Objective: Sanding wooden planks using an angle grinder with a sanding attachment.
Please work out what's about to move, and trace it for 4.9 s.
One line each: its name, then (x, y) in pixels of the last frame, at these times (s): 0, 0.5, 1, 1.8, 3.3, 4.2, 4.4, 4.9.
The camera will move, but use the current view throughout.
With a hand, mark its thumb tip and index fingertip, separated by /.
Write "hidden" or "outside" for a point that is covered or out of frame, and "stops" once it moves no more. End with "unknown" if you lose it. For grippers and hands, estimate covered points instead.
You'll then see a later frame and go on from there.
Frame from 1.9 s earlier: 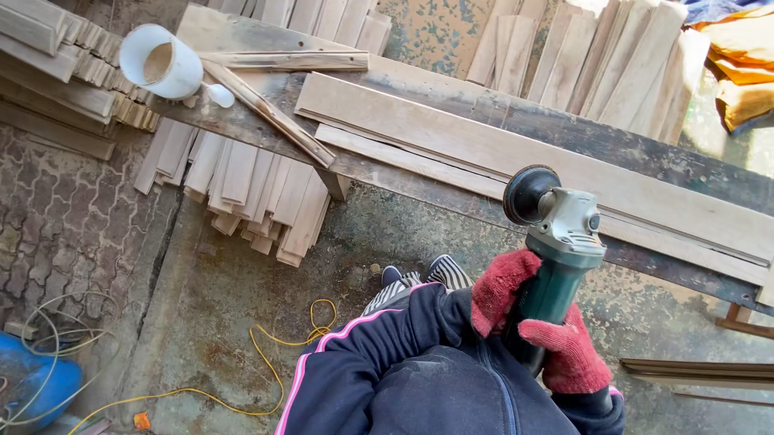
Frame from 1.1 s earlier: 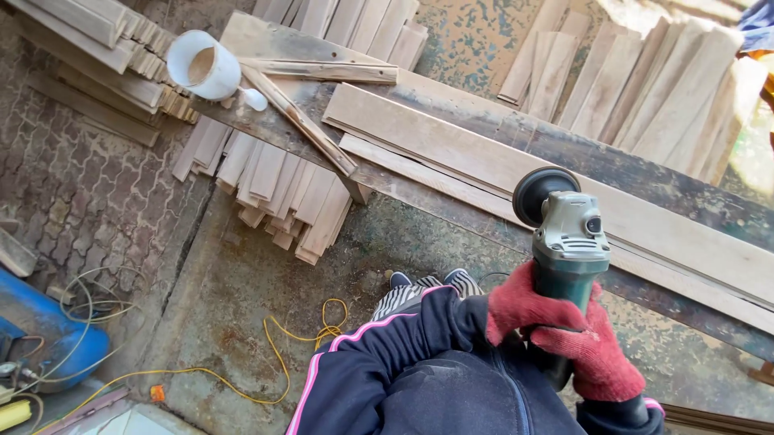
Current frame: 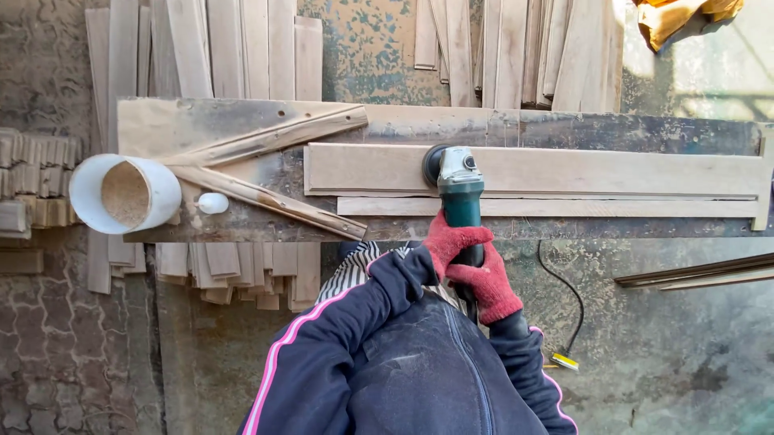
left hand: (497, 230)/(471, 211) (509, 222)/(482, 201) (499, 221)/(474, 200) (468, 216)/(447, 198) (389, 198)/(375, 191) (512, 210)/(491, 191) (513, 208)/(491, 192) (404, 192)/(391, 188)
right hand: (442, 272)/(462, 249) (457, 260)/(475, 240) (451, 259)/(468, 241) (429, 258)/(445, 237) (351, 252)/(368, 226) (470, 245)/(485, 232) (472, 245)/(489, 232) (371, 250)/(387, 224)

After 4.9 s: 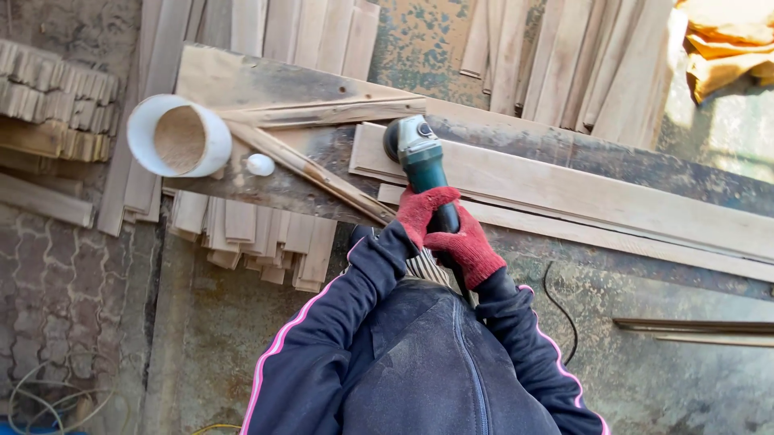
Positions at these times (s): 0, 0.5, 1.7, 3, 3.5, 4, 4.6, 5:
left hand: (452, 188)/(435, 181) (467, 194)/(449, 183) (601, 247)/(573, 218) (452, 213)/(436, 203) (453, 202)/(437, 196) (505, 200)/(487, 191) (541, 214)/(523, 201) (486, 205)/(467, 196)
right hand: (417, 240)/(436, 217) (424, 246)/(441, 224) (545, 272)/(558, 263) (417, 269)/(434, 245) (417, 258)/(434, 237) (463, 256)/(479, 242) (504, 256)/(510, 253) (457, 254)/(466, 250)

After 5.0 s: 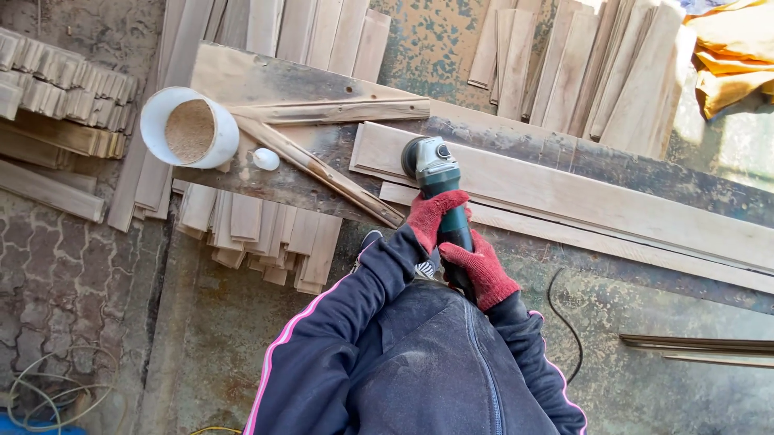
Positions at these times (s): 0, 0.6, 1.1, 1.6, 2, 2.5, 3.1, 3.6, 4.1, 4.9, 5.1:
left hand: (471, 198)/(454, 190) (511, 219)/(495, 207) (446, 198)/(432, 191) (436, 179)/(422, 176) (538, 210)/(523, 198) (563, 237)/(545, 219) (483, 201)/(469, 192) (431, 190)/(418, 182) (468, 196)/(455, 184) (558, 220)/(549, 219) (538, 217)/(521, 206)
right hand: (439, 246)/(450, 243) (466, 260)/(477, 258) (411, 249)/(424, 244) (400, 231)/(414, 228) (491, 247)/(499, 248) (520, 248)/(528, 246) (450, 231)/(459, 233) (398, 227)/(411, 225) (436, 228)/(445, 228) (525, 251)/(530, 249) (506, 249)/(512, 247)

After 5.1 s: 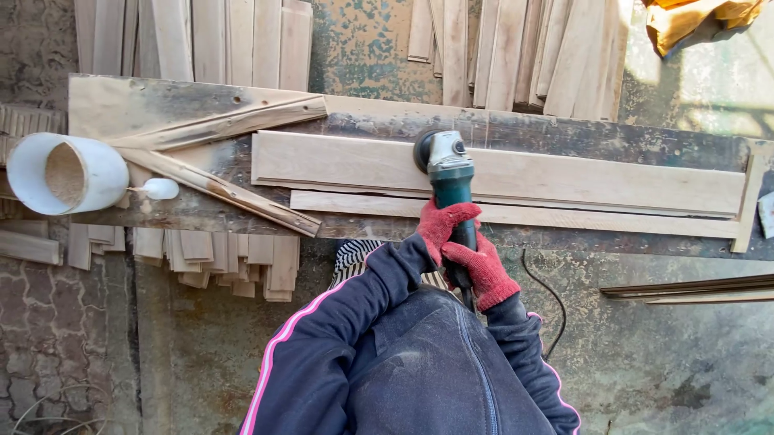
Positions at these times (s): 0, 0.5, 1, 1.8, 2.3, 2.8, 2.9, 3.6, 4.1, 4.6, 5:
left hand: (476, 206)/(461, 197) (522, 218)/(504, 205) (516, 228)/(501, 214) (450, 233)/(440, 223) (477, 232)/(465, 217) (394, 205)/(386, 203) (389, 204)/(381, 202) (480, 213)/(469, 203) (367, 192)/(362, 190) (392, 201)/(385, 196) (501, 213)/(488, 201)
right hand: (442, 247)/(453, 243) (478, 242)/(483, 240) (477, 259)/(485, 254) (422, 265)/(431, 258) (434, 262)/(444, 256) (367, 254)/(380, 245) (362, 250)/(375, 243) (436, 249)/(445, 245) (335, 244)/(351, 236) (362, 246)/(376, 240) (452, 251)/(460, 247)

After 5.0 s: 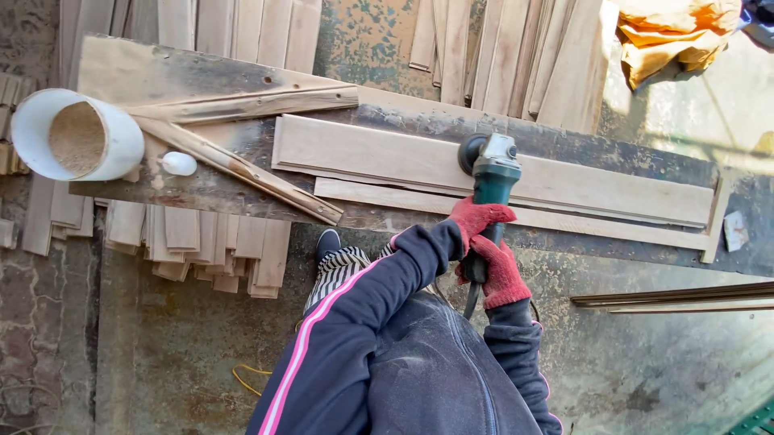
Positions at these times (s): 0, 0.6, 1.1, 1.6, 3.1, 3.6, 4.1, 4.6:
left hand: (507, 212)/(492, 200) (414, 205)/(400, 199) (362, 198)/(351, 192) (472, 208)/(459, 199) (393, 195)/(384, 192) (374, 191)/(368, 186) (483, 197)/(471, 189) (435, 188)/(428, 185)
right hand: (466, 241)/(473, 237) (383, 248)/(395, 241) (330, 246)/(346, 237) (433, 243)/(442, 242) (358, 237)/(371, 235) (345, 236)/(360, 232) (453, 241)/(459, 241) (412, 234)/(421, 231)

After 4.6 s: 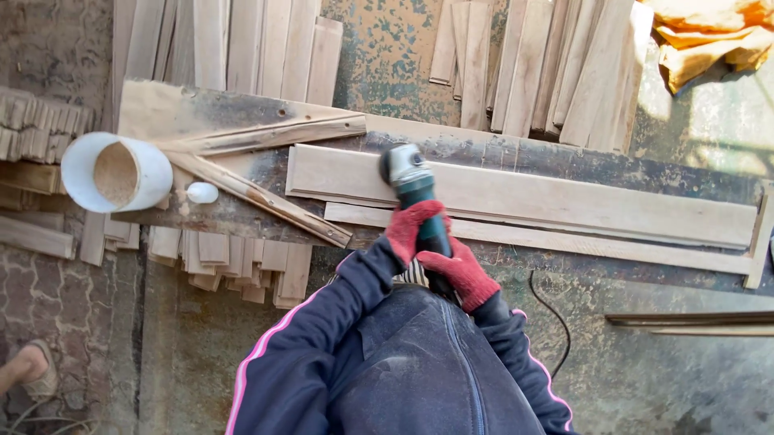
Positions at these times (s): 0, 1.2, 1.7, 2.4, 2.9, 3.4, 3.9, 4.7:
left hand: (444, 206)/(438, 202) (557, 244)/(540, 231) (546, 245)/(529, 233) (550, 246)/(534, 234) (554, 254)/(537, 241) (526, 255)/(511, 243) (487, 241)/(472, 230) (411, 214)/(401, 208)
right hand: (419, 255)/(430, 250) (504, 275)/(513, 269) (495, 274)/(504, 270) (501, 276)/(509, 271) (499, 284)/(509, 278) (476, 293)/(487, 280) (445, 280)/(457, 267) (376, 266)/(391, 243)

